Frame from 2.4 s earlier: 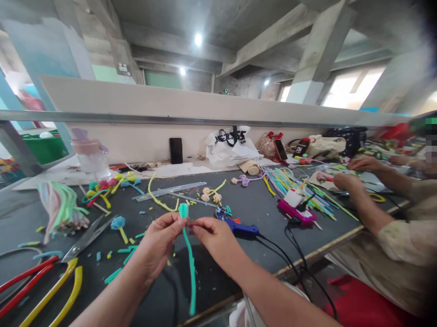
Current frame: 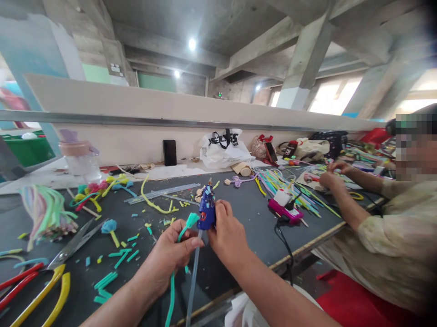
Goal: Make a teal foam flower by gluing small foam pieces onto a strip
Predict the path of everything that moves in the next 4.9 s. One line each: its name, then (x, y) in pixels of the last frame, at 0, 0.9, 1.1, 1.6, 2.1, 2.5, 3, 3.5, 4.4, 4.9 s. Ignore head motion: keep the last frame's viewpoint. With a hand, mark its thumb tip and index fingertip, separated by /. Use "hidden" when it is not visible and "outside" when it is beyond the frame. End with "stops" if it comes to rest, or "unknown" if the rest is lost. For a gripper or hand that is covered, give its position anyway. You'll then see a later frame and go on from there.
teal foam flower with long stem: (175, 259) (174, 264) (167, 260) (179, 250) (167, 254) stops
blue hot glue gun: (208, 209) (208, 207) (222, 203) (213, 231) (213, 238) (213, 237) stops
left hand: (200, 236)/(188, 237) (198, 232)/(191, 233) (181, 217)/(186, 234) (175, 215)/(177, 218) (174, 214)/(176, 223) stops
right hand: (212, 223)/(212, 208) (213, 220)/(212, 209) (214, 210)/(218, 209) (199, 240)/(198, 248) (197, 248)/(199, 258) (197, 245)/(198, 260) (197, 245)/(198, 261) stops

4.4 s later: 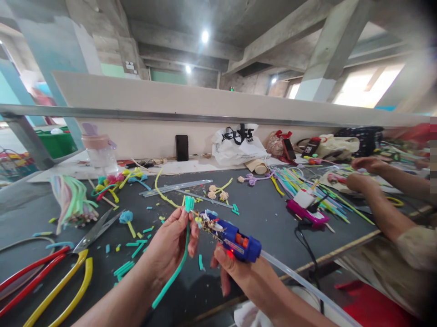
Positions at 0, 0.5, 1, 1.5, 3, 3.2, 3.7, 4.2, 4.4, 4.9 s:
teal foam flower with long stem: (186, 250) (185, 251) (180, 253) (175, 252) (173, 251) (181, 257) (180, 268) (179, 270) (179, 271) (177, 275)
blue hot glue gun: (234, 238) (232, 236) (232, 235) (251, 221) (242, 211) (243, 217) (233, 222) (230, 224) (227, 225) (223, 229)
small teal foam piece: (201, 262) (201, 262) (201, 262) (201, 262) (218, 222) (215, 228) (213, 235) hidden hidden hidden
left hand: (191, 211)/(193, 220) (192, 212)/(194, 222) (191, 213)/(191, 221) (187, 212)/(189, 218) (184, 212)/(187, 218) (199, 220)/(200, 229) (208, 227)/(204, 244) (211, 232)/(205, 245) (210, 233)/(205, 245) (208, 234)/(210, 247)
right hand: (215, 246)/(214, 265) (214, 243)/(216, 264) (213, 243)/(217, 257) (229, 230)/(226, 238) (222, 223)/(223, 225) (221, 228)/(219, 227) (217, 235)/(225, 221) (218, 237)/(223, 221) stops

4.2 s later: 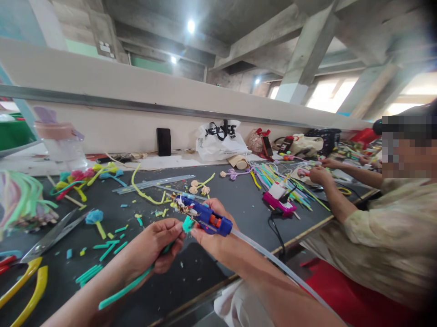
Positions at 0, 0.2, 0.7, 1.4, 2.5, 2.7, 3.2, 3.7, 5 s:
teal foam flower with long stem: (152, 266) (151, 268) (149, 272) (152, 267) (155, 271) (184, 226) stops
blue hot glue gun: (207, 216) (204, 218) (200, 222) (219, 211) (212, 212) stops
left hand: (187, 225)/(181, 239) (186, 226)/(181, 239) (184, 227)/(187, 240) (182, 223)/(185, 241) (191, 228)/(189, 241) (193, 231)/(184, 226) (187, 231)/(183, 228) (185, 232)/(182, 232) (185, 235)/(183, 230)
right hand: (195, 229)/(201, 214) (195, 228)/(202, 213) (197, 228)/(199, 215) (198, 220)/(200, 212) (194, 224)/(192, 212) (195, 222)/(194, 212) (191, 224)/(191, 211) (190, 224)/(191, 216) (189, 223)/(193, 212)

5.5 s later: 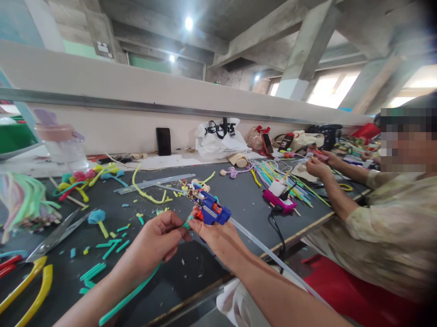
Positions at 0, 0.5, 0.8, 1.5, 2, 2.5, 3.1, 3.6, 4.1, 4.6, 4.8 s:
teal foam flower with long stem: (156, 269) (160, 259) (157, 258) (134, 244) (136, 245) (136, 246) (135, 246) (108, 232) outside outside (43, 306)
blue hot glue gun: (210, 207) (210, 204) (212, 204) (207, 224) (206, 225) (207, 225) (205, 224) (209, 210) (125, 228) (133, 222) (175, 195)
left hand: (189, 231)/(183, 231) (191, 228)/(186, 232) (187, 222)/(182, 231) (160, 203)/(159, 208) (162, 205)/(159, 211) (163, 205)/(160, 212) (161, 206)/(159, 214) (129, 193)/(128, 197) outside (1, 253)/outside (98, 236)/(92, 250)
right hand: (190, 219)/(194, 215) (193, 218)/(194, 217) (194, 215)/(195, 213) (188, 238)/(190, 243) (187, 237)/(191, 248) (184, 240)/(192, 254) (184, 239)/(190, 241) (187, 218)/(190, 223) (133, 239)/(131, 242) (128, 236)/(132, 238) (152, 217)/(154, 220)

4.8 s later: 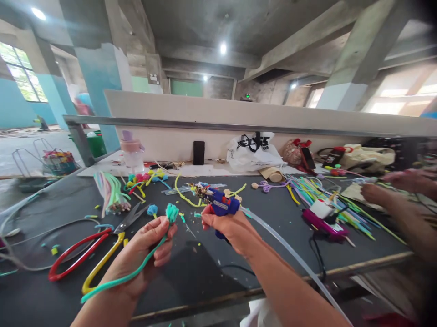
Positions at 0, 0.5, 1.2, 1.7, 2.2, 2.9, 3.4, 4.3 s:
teal foam flower with long stem: (146, 259) (180, 263) (178, 267) (178, 269) (178, 272) (182, 283) (182, 278) (184, 278)
blue hot glue gun: (220, 202) (221, 214) (213, 216) (210, 219) (208, 222) (206, 224) (217, 215) (207, 222)
small teal foam piece: (197, 215) (209, 233) hidden hidden hidden hidden hidden hidden
left hand: (171, 222)/(167, 231) (204, 232)/(201, 242) (204, 235)/(199, 246) (205, 238)/(203, 243) (206, 238)/(204, 248) (208, 252)/(205, 254) (204, 243)/(208, 247) (206, 242)/(206, 259)
right hand: (202, 216)/(202, 219) (216, 228)/(214, 223) (212, 232)/(213, 223) (213, 233)/(207, 221) (213, 234)/(207, 224) (212, 236)/(205, 227) (212, 229)/(213, 227) (207, 233)/(211, 237)

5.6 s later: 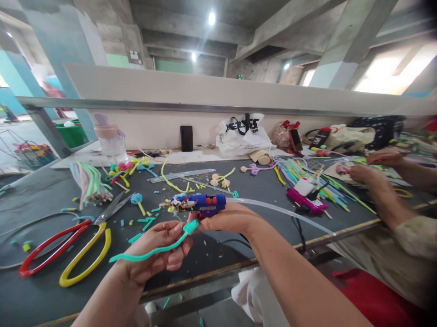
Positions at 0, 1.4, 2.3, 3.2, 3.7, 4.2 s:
teal foam flower with long stem: (166, 248) (187, 254) (176, 219) (205, 214) (203, 218) (195, 223)
blue hot glue gun: (203, 203) (221, 185) (223, 186) (222, 193) (221, 192) (212, 198)
left hand: (184, 225)/(193, 234) (168, 217)/(161, 235) (176, 214)/(170, 218) (180, 208)/(181, 217) (174, 203)/(176, 209) (175, 210)/(173, 210)
right hand: (195, 229)/(188, 221) (211, 198)/(210, 200) (205, 194)/(203, 196) (201, 201)/(202, 198) (199, 201)/(200, 198) (190, 207)/(191, 207)

